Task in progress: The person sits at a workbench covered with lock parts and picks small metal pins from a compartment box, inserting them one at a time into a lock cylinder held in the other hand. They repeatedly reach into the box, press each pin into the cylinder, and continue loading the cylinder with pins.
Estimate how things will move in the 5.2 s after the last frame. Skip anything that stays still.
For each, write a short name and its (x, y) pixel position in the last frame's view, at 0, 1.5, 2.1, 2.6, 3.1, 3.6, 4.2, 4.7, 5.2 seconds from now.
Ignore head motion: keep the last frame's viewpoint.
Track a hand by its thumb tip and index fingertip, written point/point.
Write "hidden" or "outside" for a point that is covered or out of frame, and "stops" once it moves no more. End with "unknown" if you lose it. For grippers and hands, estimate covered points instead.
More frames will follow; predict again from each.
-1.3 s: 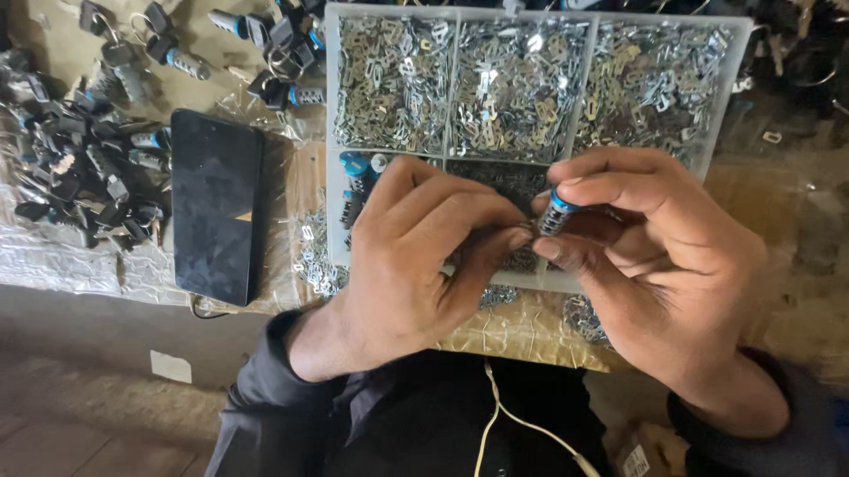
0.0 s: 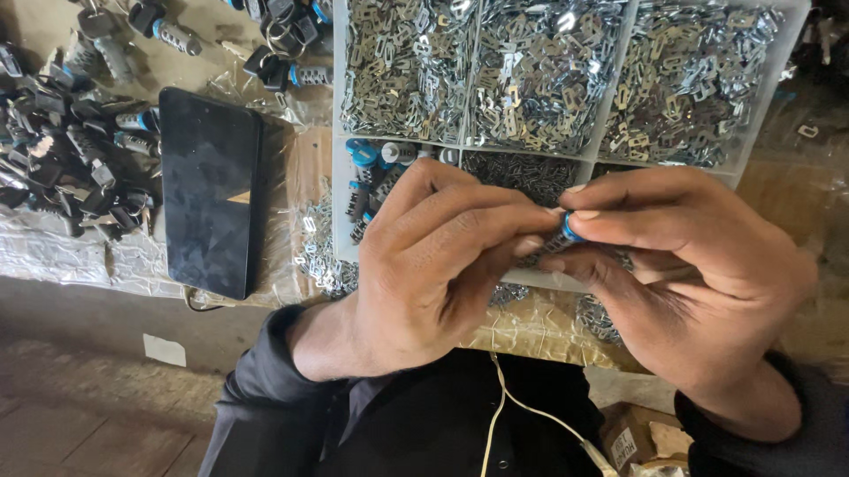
grey lock cylinder with blue cap: (562, 235) (551, 232) (576, 213) (598, 196) (572, 238) (568, 248) (557, 250) (561, 242) (591, 211)
left hand: (533, 241)/(539, 218) (521, 247)/(508, 228) (514, 301)/(495, 275) (532, 221)/(529, 204) (531, 248)/(502, 222) (533, 253)/(504, 244) (525, 255)/(486, 242) (539, 247)/(515, 221) (525, 236)/(545, 204)
right hand: (570, 244)/(584, 213) (566, 241)/(573, 222) (546, 286)/(534, 273) (588, 227)/(614, 167) (570, 247)/(594, 208) (558, 259)/(589, 230) (556, 258)/(572, 225) (558, 243)/(575, 211) (583, 234)/(611, 183)

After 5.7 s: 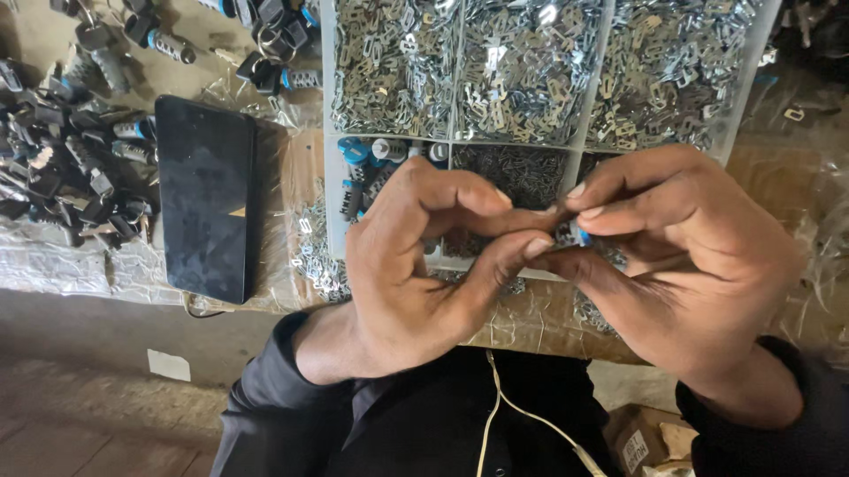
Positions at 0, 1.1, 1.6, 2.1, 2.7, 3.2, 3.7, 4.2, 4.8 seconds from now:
grey lock cylinder with blue cap: (572, 235) (637, 411) (631, 394) (775, 379) (529, 395) (466, 386) (493, 384) (493, 386) (504, 407)
pair of black-headed keys on a ring: hidden hidden (691, 284) (690, 342) (665, 341) stops
left hand: (529, 236)/(493, 201) outside/(817, 188) (631, 372)/(619, 374) (609, 361)/(646, 351) (428, 345)/(440, 338) (420, 323)/(398, 271) (411, 353)/(416, 323) (459, 407)/(471, 394) (432, 347)/(440, 348)
right hand: (566, 237)/(595, 212) (615, 426)/(669, 406) (612, 411)/(655, 391) (727, 390)/(817, 386) (529, 424)/(555, 380) (471, 407)/(471, 369) (485, 409)/(496, 369) (492, 410)/(496, 372) (502, 429)/(510, 388)

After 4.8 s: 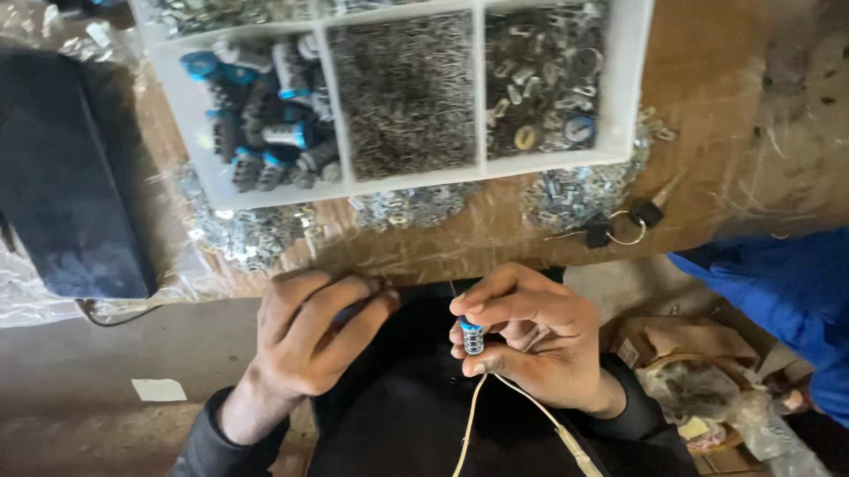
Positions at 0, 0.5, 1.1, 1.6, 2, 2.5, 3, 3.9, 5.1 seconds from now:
grey lock cylinder with blue cap: (472, 335) (507, 317) (479, 335) (539, 326) (503, 311) (568, 321) (501, 316) (505, 323) (465, 331)
left hand: (385, 293)/(389, 289) (438, 296)/(441, 292) (473, 341)/(483, 304) (441, 296)/(454, 283) (476, 339)/(494, 328) (500, 282)/(510, 244) (489, 341)/(485, 332) (405, 283)/(392, 246) (432, 356)/(444, 347)
right hand: (476, 359)/(475, 314) (500, 343)/(509, 295) (486, 360)/(491, 326) (533, 351)/(550, 303) (497, 345)/(504, 296) (552, 347)/(577, 304) (496, 346)/(505, 300) (498, 350)/(512, 302) (464, 355)/(462, 316)

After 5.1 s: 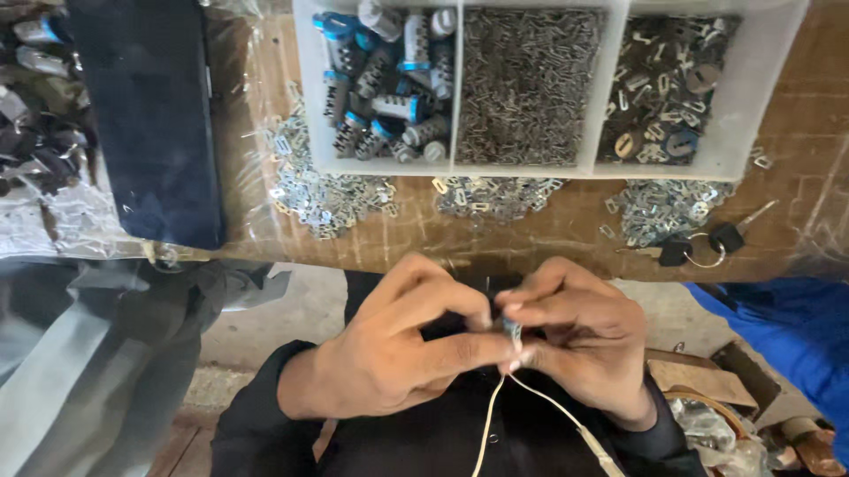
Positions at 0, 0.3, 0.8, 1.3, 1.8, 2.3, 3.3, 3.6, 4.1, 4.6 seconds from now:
grey lock cylinder with blue cap: (512, 333) (534, 325) (533, 309) (503, 314) (556, 314) (514, 307) (486, 306) (467, 355) hidden hidden
pair of black-headed keys on a ring: (703, 248) (703, 248) (703, 248) (703, 248) (703, 248) (703, 248) (397, 330) (429, 393) hidden hidden
left hand: (486, 351)/(508, 344) (462, 323)/(484, 281) (451, 315)/(468, 304) (488, 343)/(518, 328) (527, 318)/(547, 318) (493, 334)/(514, 321) (454, 325)/(448, 305) (453, 339)/(511, 336) (426, 128)/(428, 76) (513, 102)/(519, 66)
right hand: (507, 356)/(512, 318) (520, 360)/(533, 305) (526, 338)/(544, 287) (507, 337)/(512, 296) (547, 340)/(564, 290) (508, 333)/(514, 293) (500, 302)/(491, 266) (494, 331)/(499, 235) (547, 106)/outside (722, 5)/outside

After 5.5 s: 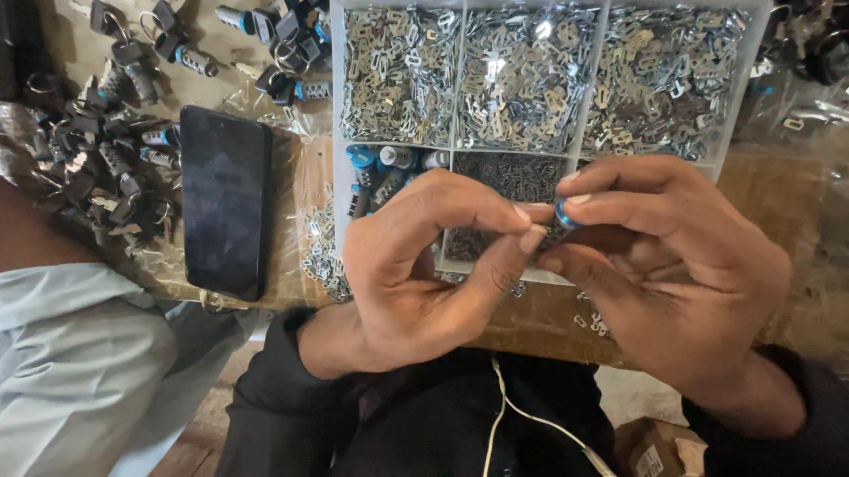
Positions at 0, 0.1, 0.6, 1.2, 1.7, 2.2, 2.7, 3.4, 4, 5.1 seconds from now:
grey lock cylinder with blue cap: (558, 223) (559, 227) (552, 237) (573, 205) (559, 227) (572, 213) (556, 229) (564, 223) (559, 233) (569, 212)
left hand: (529, 237)/(516, 219) (531, 238)/(515, 224) (525, 240)/(513, 229) (515, 219)/(529, 194) (526, 230)/(515, 216) (525, 220)/(525, 201) (530, 241)/(507, 226) (526, 231)/(509, 216) (529, 240)/(501, 224) (517, 217)/(520, 185)
right hand: (557, 245)/(576, 203) (560, 248)/(579, 206) (552, 246)/(565, 216) (572, 231)/(591, 175) (559, 241)/(578, 200) (566, 232)/(591, 185) (560, 243)/(574, 207) (558, 240)/(580, 195) (551, 250)/(572, 213) (565, 230)/(594, 190)

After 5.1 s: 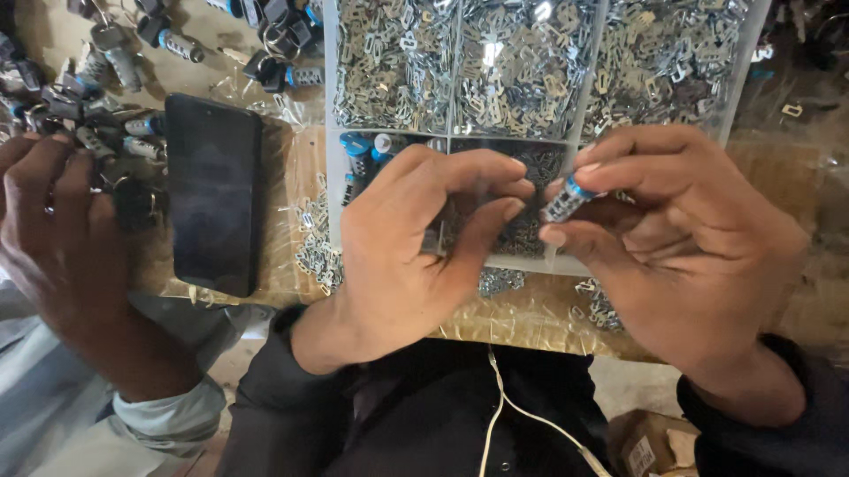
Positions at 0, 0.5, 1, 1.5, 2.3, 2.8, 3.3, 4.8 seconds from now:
grey lock cylinder with blue cap: (568, 199) (554, 226) (565, 205) (550, 224) (560, 228) (559, 229) (572, 200) (546, 196)
left hand: (515, 205)/(518, 171) (539, 226)/(509, 202) (527, 211)/(521, 180) (532, 221)/(510, 201) (537, 226)/(500, 201) (550, 235)/(506, 198) (524, 208)/(513, 170) (504, 195)/(522, 171)
right hand: (563, 218)/(593, 176) (540, 234)/(566, 204) (563, 222)/(590, 181) (544, 232)/(562, 199) (553, 230)/(572, 202) (545, 235)/(571, 204) (560, 215)/(595, 169) (534, 226)/(556, 160)

